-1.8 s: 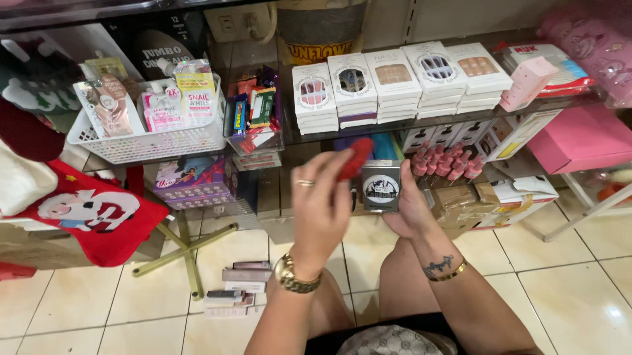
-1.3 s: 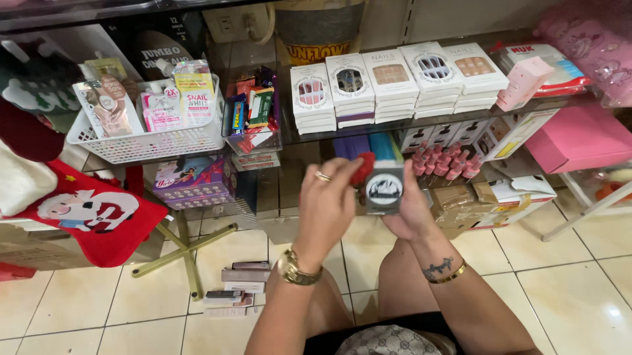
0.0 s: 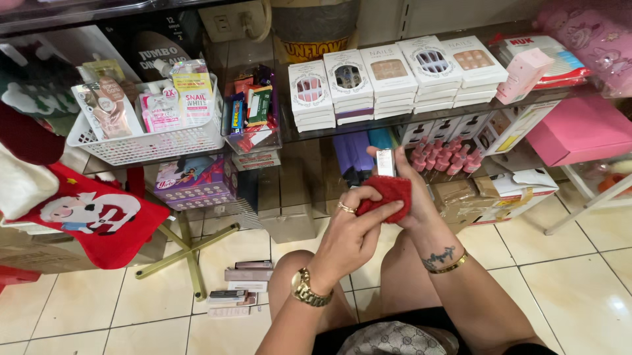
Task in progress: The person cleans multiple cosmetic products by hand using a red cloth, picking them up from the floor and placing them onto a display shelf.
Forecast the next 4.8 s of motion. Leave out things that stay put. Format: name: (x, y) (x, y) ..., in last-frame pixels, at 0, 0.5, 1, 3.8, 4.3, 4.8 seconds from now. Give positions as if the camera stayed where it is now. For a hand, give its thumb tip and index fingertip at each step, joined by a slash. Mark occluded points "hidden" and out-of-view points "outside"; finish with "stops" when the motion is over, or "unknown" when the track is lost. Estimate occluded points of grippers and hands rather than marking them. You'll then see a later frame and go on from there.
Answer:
red cloth: (387, 196) (380, 161) (356, 233) (369, 264) (367, 270) (367, 270)
silver box with round logo: (386, 166) (387, 196) (393, 133) outside stops
small pink carton: (522, 75) (522, 75) (522, 75) (522, 75) (542, 74) (552, 86)
left hand: (376, 220)/(398, 208) (369, 187)/(394, 175) (353, 229)/(378, 221) (368, 252)/(387, 241) stops
right hand: (404, 157)/(370, 160) (386, 152)/(369, 165) (422, 117)/(410, 109) outside (530, 78)/(578, 49) (544, 92)/(553, 86)

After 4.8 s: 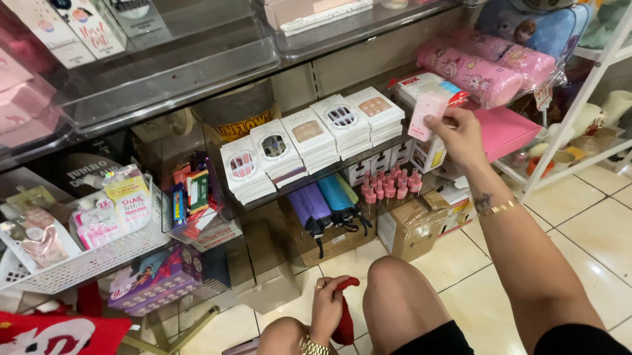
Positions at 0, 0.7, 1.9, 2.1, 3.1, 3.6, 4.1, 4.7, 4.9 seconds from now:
red cloth: (344, 314) (306, 265) (328, 243) (320, 234) (291, 269) (338, 249) (321, 228) (297, 279) (334, 247)
small pink carton: (427, 116) (355, 225) (347, 261) (341, 255) (338, 244) (339, 225) (346, 250) (339, 228) (332, 219)
left hand: (337, 296)/(351, 279) (300, 259)/(292, 239) (326, 269)/(337, 249) (320, 260)/(330, 240) (286, 261)/(287, 235) (335, 283)/(355, 265) (322, 261)/(340, 239) (285, 271)/(287, 245) (334, 281)/(338, 257)
right hand: (425, 121)/(432, 114) (367, 206)/(340, 211) (337, 221)/(326, 243) (342, 219)/(327, 243) (351, 223)/(323, 240) (353, 221)/(324, 221) (348, 222)/(324, 224) (349, 216)/(330, 224) (348, 219)/(326, 229)

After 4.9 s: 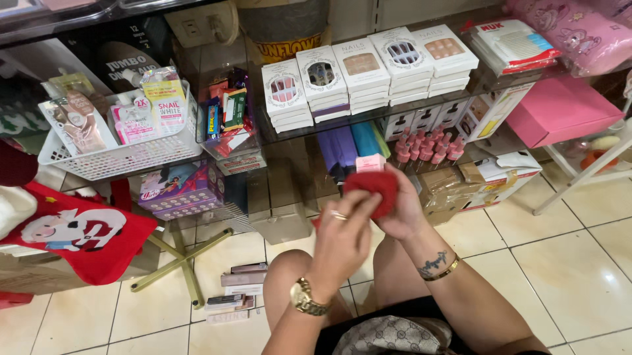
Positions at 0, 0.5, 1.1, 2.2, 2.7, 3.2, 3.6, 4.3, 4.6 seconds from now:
red cloth: (372, 191) (368, 171) (371, 185) (368, 185) (377, 207) (314, 199) (364, 186) (361, 179) (365, 202)
small pink carton: (370, 166) (380, 200) (369, 166) (379, 209) (378, 179) (368, 196) (375, 208) (378, 207) (370, 172)
left hand: (365, 224)/(375, 201) (367, 203)/(386, 185) (373, 214)/(388, 195) (362, 211)/(379, 193) (364, 236)/(387, 221) (303, 201)/(304, 177) (350, 208)/(369, 188) (363, 213)/(382, 193) (355, 234)/(377, 220)
right hand: (387, 169)/(362, 174) (389, 168)/(363, 169) (382, 173)/(368, 178) (385, 176)/(363, 181) (392, 172)/(369, 179) (382, 192)/(367, 180) (381, 203)/(369, 183) (380, 172)/(358, 165) (385, 166)/(361, 155)

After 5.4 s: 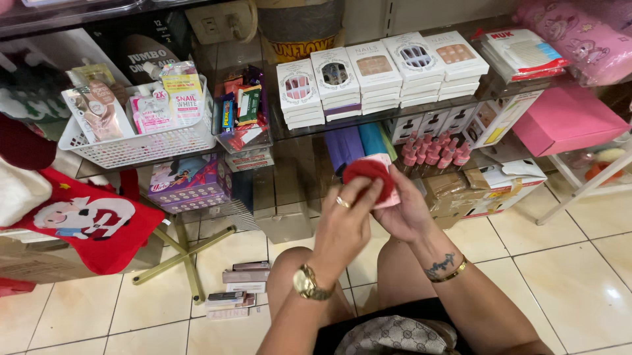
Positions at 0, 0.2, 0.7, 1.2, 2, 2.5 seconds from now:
red cloth: (367, 177) (359, 159) (373, 202) (336, 226) (382, 233) (377, 238)
small pink carton: (385, 183) (381, 188) (381, 173) (381, 173) (358, 164) (357, 167)
left hand: (364, 207)/(383, 188) (357, 189)/(376, 169) (360, 228)/(384, 216) (326, 209)/(331, 189) (355, 189)/(361, 182) (365, 194)/(361, 189)
right hand: (394, 168)/(366, 172) (392, 168)/(367, 170) (393, 168)/(366, 169) (392, 197)/(382, 142) (378, 168)/(363, 137) (376, 161)/(353, 138)

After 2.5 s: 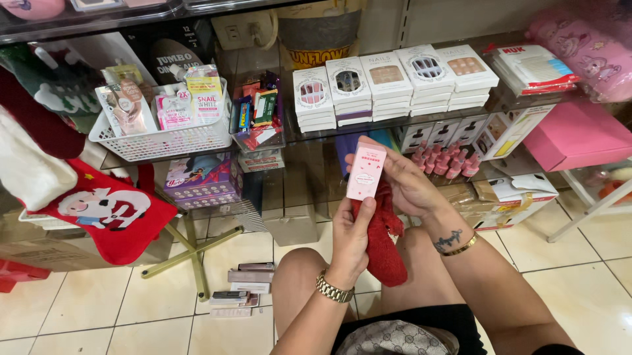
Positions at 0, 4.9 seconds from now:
small pink carton: (366, 172) outside
left hand: (374, 198)/(370, 194) (383, 247)/(379, 238)

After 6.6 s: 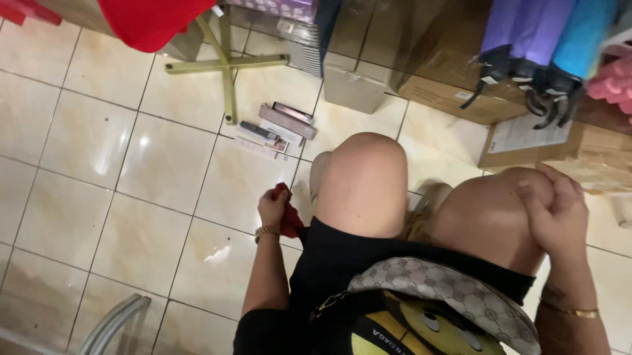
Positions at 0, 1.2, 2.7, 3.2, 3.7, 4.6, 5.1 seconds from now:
red cloth: (287, 212) (394, 134) hidden (457, 125) outside outside outside
square pale pink compact: hidden (517, 347) (521, 342) outside outside outside outside
left hand: (289, 193)/(286, 197) (397, 142)/(393, 129) unknown
right hand: (524, 193)/(540, 172) (609, 325)/(599, 321) (511, 346)/(511, 345) outside outside outside outside

